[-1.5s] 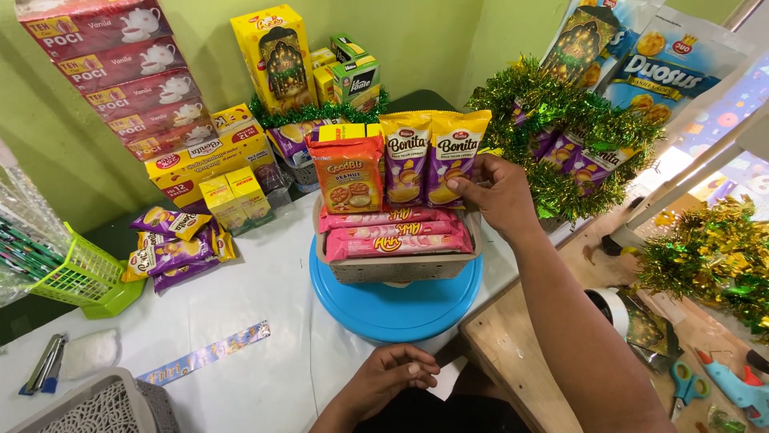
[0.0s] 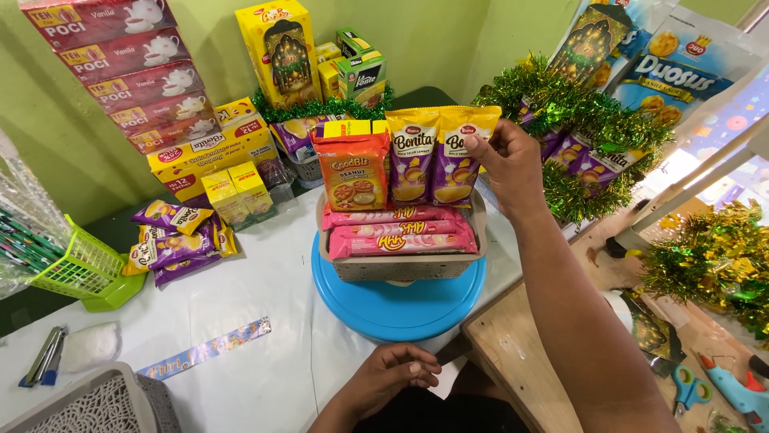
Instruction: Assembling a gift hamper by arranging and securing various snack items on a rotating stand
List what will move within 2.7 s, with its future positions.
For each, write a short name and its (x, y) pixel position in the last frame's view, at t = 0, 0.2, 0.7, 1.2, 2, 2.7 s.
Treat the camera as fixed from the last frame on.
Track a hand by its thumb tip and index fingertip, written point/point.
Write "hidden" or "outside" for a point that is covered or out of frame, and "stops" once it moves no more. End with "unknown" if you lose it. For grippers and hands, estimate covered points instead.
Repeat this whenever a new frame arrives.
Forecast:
yellow and purple Bonita snack packet: (461, 155) (462, 155) (463, 155) (556, 145) (463, 155) (462, 156)
right hand: (467, 138)/(469, 129) (459, 154)/(469, 133) (457, 168)/(474, 139) (557, 155)/(575, 145) (461, 165)/(472, 149) (458, 175)/(475, 145)

